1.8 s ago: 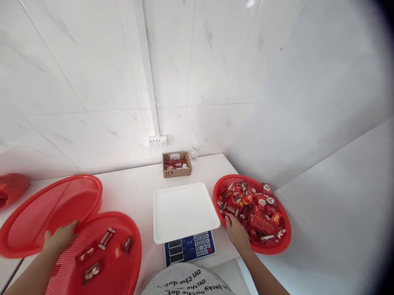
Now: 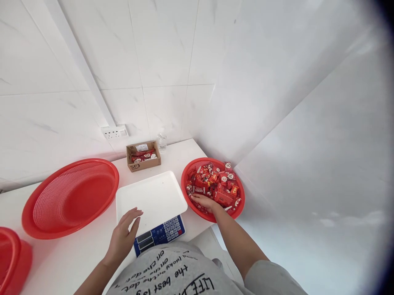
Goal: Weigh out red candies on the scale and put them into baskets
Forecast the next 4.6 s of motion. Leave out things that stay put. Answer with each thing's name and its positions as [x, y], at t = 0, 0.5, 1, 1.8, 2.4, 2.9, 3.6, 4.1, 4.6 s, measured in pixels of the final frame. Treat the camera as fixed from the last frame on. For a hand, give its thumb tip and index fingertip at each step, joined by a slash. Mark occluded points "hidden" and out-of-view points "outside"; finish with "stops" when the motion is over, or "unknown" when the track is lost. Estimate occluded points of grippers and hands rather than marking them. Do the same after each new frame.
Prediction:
handful of red and white candies: hidden hidden [192, 192] [161, 203] [166, 201] [159, 202] [155, 201] [153, 204] [152, 205]
left hand: [139, 219]/[141, 214] [142, 223]/[145, 220] [143, 226]/[147, 223] [138, 229]/[143, 222] [127, 227]/[137, 215] [148, 215]/[153, 203] [153, 218]/[151, 200] [154, 225]/[154, 208] [141, 233]/[141, 217]
right hand: [190, 197]/[189, 196] [193, 198]/[190, 193] [189, 195]/[189, 192] [161, 197]/[163, 188] [167, 196]/[167, 189] [162, 195]/[165, 183] [172, 195]/[172, 185] [192, 198]/[190, 195] [191, 201]/[191, 201]

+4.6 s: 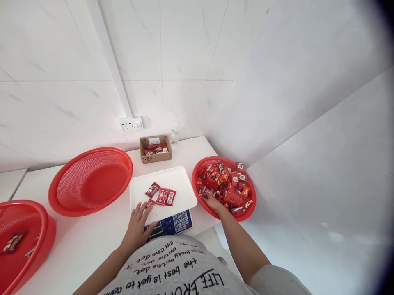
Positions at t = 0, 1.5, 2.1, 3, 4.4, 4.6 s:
left hand: [152, 221]/[152, 206] [159, 212]/[154, 196] [175, 199]/[166, 185] [169, 201]/[168, 188] [165, 207]/[169, 192] [164, 202]/[162, 186]

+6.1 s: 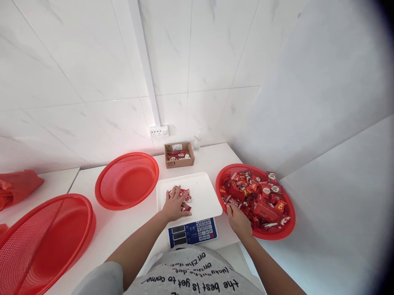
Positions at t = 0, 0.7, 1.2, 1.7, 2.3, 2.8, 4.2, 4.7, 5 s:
handful of red and white candies: [183, 197] [183, 191] [161, 181] [149, 185] [132, 192] [132, 192] [132, 192] [132, 192] hidden
dark red candy with white label: [186, 207] [186, 207] [186, 207] [186, 207] [173, 194] [87, 223] stops
left hand: [190, 215]/[188, 193] [181, 192]/[185, 191] [166, 181]/[165, 181] [148, 178]/[140, 175] [173, 196]/[179, 193] [111, 205]/[91, 203] [117, 215]/[127, 201] [146, 199]/[146, 194] [157, 199]/[154, 192]
right hand: [229, 206]/[226, 206] [229, 206]/[226, 207] [228, 206]/[226, 207] [229, 206]/[226, 206] [229, 207]/[227, 207] [228, 207]/[227, 208] [228, 206]/[227, 208] [226, 205]/[223, 202] [229, 202]/[231, 192]

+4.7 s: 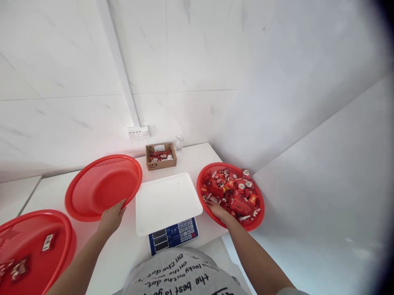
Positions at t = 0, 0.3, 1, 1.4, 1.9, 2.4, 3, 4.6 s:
red COCO candy: hidden hidden hidden hidden hidden hidden [217, 199] [154, 196]
large flat red candy packet: hidden hidden hidden hidden hidden hidden [226, 190] [176, 203]
left hand: [124, 206]/[125, 200] [136, 205]/[133, 197] [168, 210]/[165, 200] [175, 210]/[172, 201] [182, 212]/[179, 203] [183, 210]/[180, 202] [196, 208]/[194, 201] [152, 219]/[150, 209]
right hand: [207, 203]/[204, 201] [210, 201]/[211, 190] [206, 197]/[208, 187] [208, 193]/[211, 182] [206, 199]/[205, 187] [216, 213]/[208, 199] [227, 191]/[226, 184] [205, 199]/[209, 188]

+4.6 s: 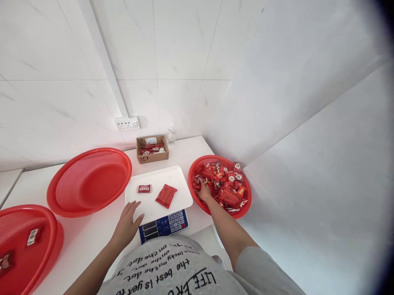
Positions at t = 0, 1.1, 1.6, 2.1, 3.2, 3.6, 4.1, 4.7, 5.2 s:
small red and yellow candies: hidden hidden hidden [201, 190] [156, 191] [153, 185] stops
red candy with round white logo: hidden hidden hidden [199, 191] [149, 193] [153, 200] [151, 202] [144, 203] [144, 203]
left hand: [141, 213]/[140, 203] [137, 202]/[133, 193] [141, 203]/[138, 194] [141, 205]/[139, 196] [147, 211]/[145, 194] [153, 210]/[155, 198] [154, 204]/[151, 190] [96, 204]/[101, 203] [137, 209]/[140, 197]

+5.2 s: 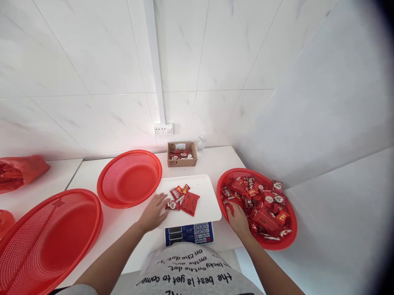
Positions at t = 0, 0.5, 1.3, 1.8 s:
red COCO candy: [175, 193] [172, 196] [130, 180] [130, 180]
red candy with round white logo: [172, 205] [175, 204] [135, 192] [135, 192]
left hand: [166, 209]/[169, 198] [176, 206]/[179, 204] [197, 204]/[191, 186] [194, 208]/[195, 203]

